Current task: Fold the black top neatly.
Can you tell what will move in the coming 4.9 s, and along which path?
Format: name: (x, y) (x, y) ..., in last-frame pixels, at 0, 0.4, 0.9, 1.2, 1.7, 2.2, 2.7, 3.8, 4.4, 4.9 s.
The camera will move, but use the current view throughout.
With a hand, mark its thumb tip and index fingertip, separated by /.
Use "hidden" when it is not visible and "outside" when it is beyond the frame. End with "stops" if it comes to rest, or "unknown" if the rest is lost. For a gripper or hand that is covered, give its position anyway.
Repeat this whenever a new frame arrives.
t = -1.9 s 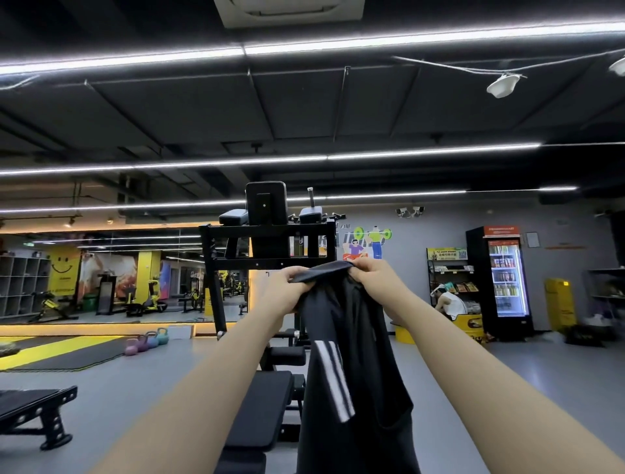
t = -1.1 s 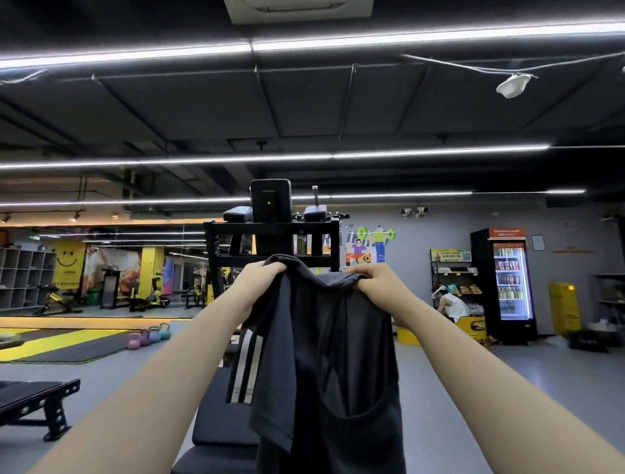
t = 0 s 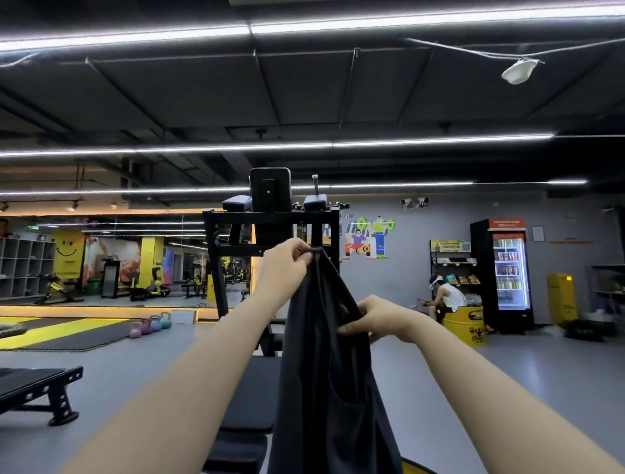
black sports T-shirt: (327, 391) (309, 392) (321, 402) (319, 403) (341, 433) (330, 459) (338, 466) (347, 467) (333, 465) outside
left hand: (308, 251)/(314, 251) (269, 237)/(274, 238) (249, 253)/(253, 255) (258, 265)/(261, 266) (281, 305)/(285, 300) (270, 291)/(268, 289) (266, 290)/(262, 293) (265, 319)/(274, 319) (297, 308)/(287, 309) (294, 322)/(284, 318)
right hand: (338, 330)/(336, 327) (367, 315)/(357, 319) (373, 331)/(360, 322) (379, 294)/(383, 300) (420, 300)/(410, 299) (414, 307)/(414, 316) (392, 313)/(392, 314) (431, 321)/(429, 329) (385, 315)/(391, 316) (389, 322)/(393, 314)

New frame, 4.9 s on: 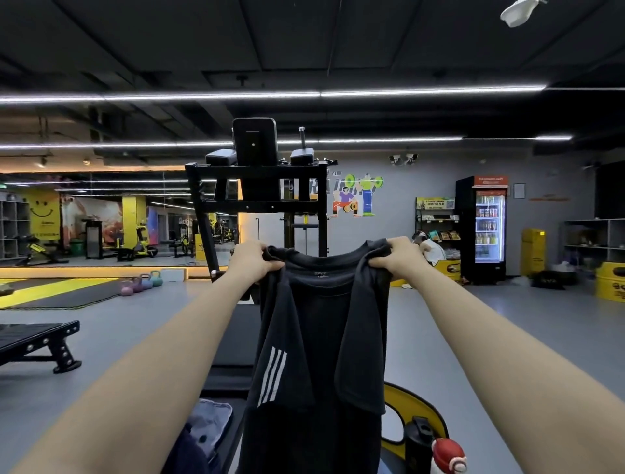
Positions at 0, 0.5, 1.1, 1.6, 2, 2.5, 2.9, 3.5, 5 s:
black sports T-shirt: (317, 386) (331, 420) outside outside outside outside outside outside outside
left hand: (283, 261)/(273, 259) (294, 255)/(280, 255) (308, 294)/(291, 291) (315, 360)/(297, 358) (303, 435)/(288, 438) (290, 411)/(285, 413) (289, 399)/(284, 402) (286, 402)/(276, 406) outside
right hand: (369, 259)/(373, 254) (371, 261)/(385, 255) (392, 311)/(407, 304) (378, 372)/(388, 356) (359, 452)/(371, 439) (342, 413)/(346, 412) (326, 403)/(331, 402) (317, 406)/(326, 400) outside

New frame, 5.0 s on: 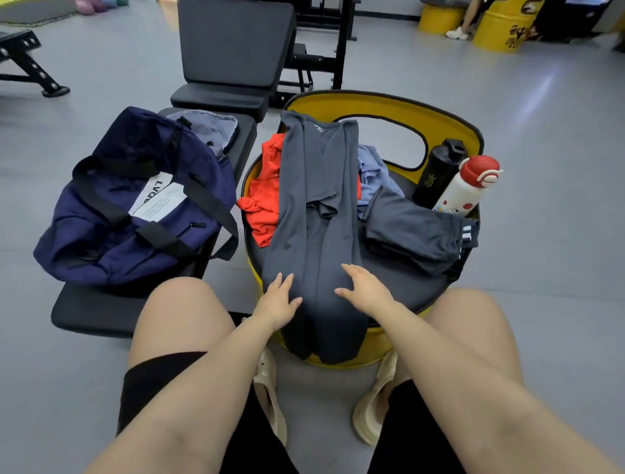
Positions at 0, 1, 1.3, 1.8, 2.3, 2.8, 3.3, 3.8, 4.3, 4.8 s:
black sports T-shirt: (314, 235) (319, 235) (320, 237) (318, 243) (319, 250) (321, 261) (323, 260) (328, 283) (331, 268) (329, 249)
left hand: (299, 296)/(289, 271) (290, 308)/(278, 300) (294, 334)/(283, 321) (294, 354)/(288, 346) (273, 356)/(266, 347) (291, 386)/(290, 363) (267, 356)/(279, 347) (283, 364)/(288, 356) (283, 306)/(291, 291) (301, 253)/(307, 248)
right hand: (337, 287)/(344, 260) (358, 321)/(375, 341) (356, 330)/(369, 334) (346, 346)/(350, 340) (355, 353)/(365, 344) (352, 375)/(358, 358) (385, 363)/(372, 352) (372, 372)/(371, 373) (375, 312)/(368, 303) (361, 264)/(353, 258)

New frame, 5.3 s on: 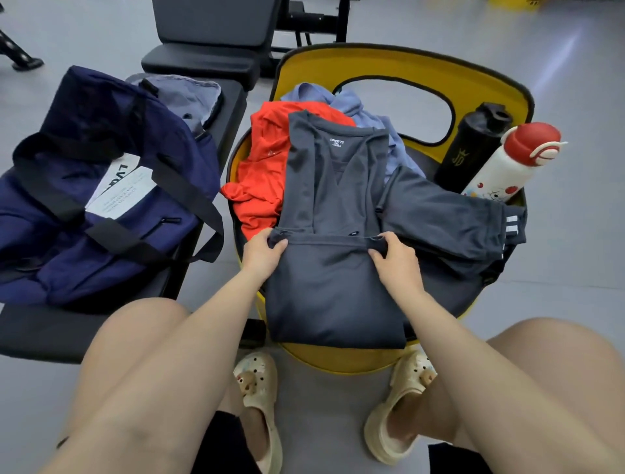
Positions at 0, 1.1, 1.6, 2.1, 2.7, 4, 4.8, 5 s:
black sports T-shirt: (332, 239) (329, 243) (331, 242) (330, 239) (332, 290) (331, 287) (326, 276) (324, 277)
left hand: (282, 239)/(279, 234) (304, 300)/(309, 277) (288, 330)/(317, 290) (285, 320)/(307, 291) (257, 367)/(259, 375) (261, 240)/(275, 240) (290, 237)/(279, 233) (276, 233)/(272, 232)
right hand: (372, 248)/(378, 238) (358, 288)/(362, 264) (388, 365)/(362, 307) (387, 349)/(368, 319) (397, 355)/(382, 337) (385, 234)/(383, 230) (339, 257)/(344, 249) (335, 257)/(338, 237)

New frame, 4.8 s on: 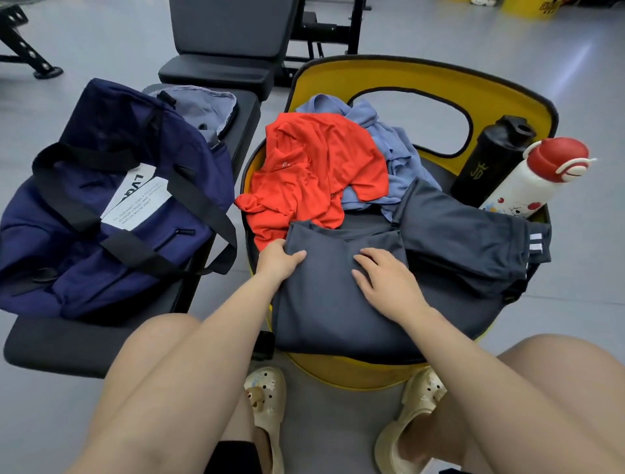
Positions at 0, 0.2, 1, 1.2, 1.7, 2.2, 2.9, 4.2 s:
black sports T-shirt: (340, 291) (338, 292) (333, 285) (332, 280) (330, 283) (330, 283) (337, 294) (336, 299)
left hand: (304, 250)/(292, 246) (289, 246)/(286, 244) (274, 233)/(273, 230) (275, 225)/(271, 227) (321, 260)/(310, 234) (305, 258)/(293, 234) (333, 285)/(329, 253) (299, 348)/(337, 311)
right hand: (354, 272)/(359, 264) (351, 273)/(353, 251) (366, 229)/(367, 227) (370, 232)/(367, 225) (329, 260)/(329, 235) (348, 257)/(358, 235) (352, 293)/(350, 261) (370, 355)/(359, 301)

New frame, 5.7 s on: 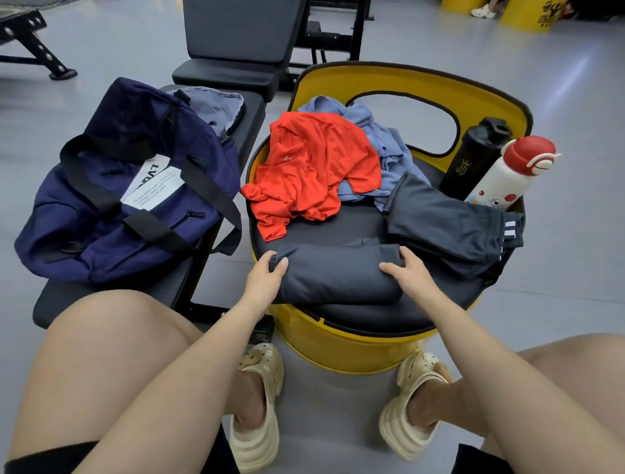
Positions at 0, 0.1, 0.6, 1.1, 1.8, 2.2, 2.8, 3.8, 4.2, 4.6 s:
black sports T-shirt: (337, 274) (335, 272) (326, 271) (329, 273) (328, 273) (324, 258) (329, 228) (332, 215) (324, 217) (324, 217)
red shirt: (310, 164) (310, 164) (310, 164) (310, 164) (310, 164) (310, 164) (310, 164) (310, 164) (318, 154) (321, 162)
left hand: (285, 258)/(286, 260) (283, 255)/(283, 255) (276, 263)/(266, 252) (322, 274)/(317, 244) (315, 274)/(310, 245) (310, 260)/(305, 233) (318, 225)/(316, 202) (312, 191)/(323, 178) (270, 161)/(273, 150) (281, 152)/(279, 150)
right hand: (377, 262)/(383, 253) (382, 252)/(385, 246) (372, 246)/(383, 241) (335, 273)/(337, 244) (342, 278)/(346, 250) (334, 262)/(342, 240) (340, 230)/(349, 205) (344, 196)/(347, 186) (316, 166)/(315, 149) (293, 143)/(293, 112)

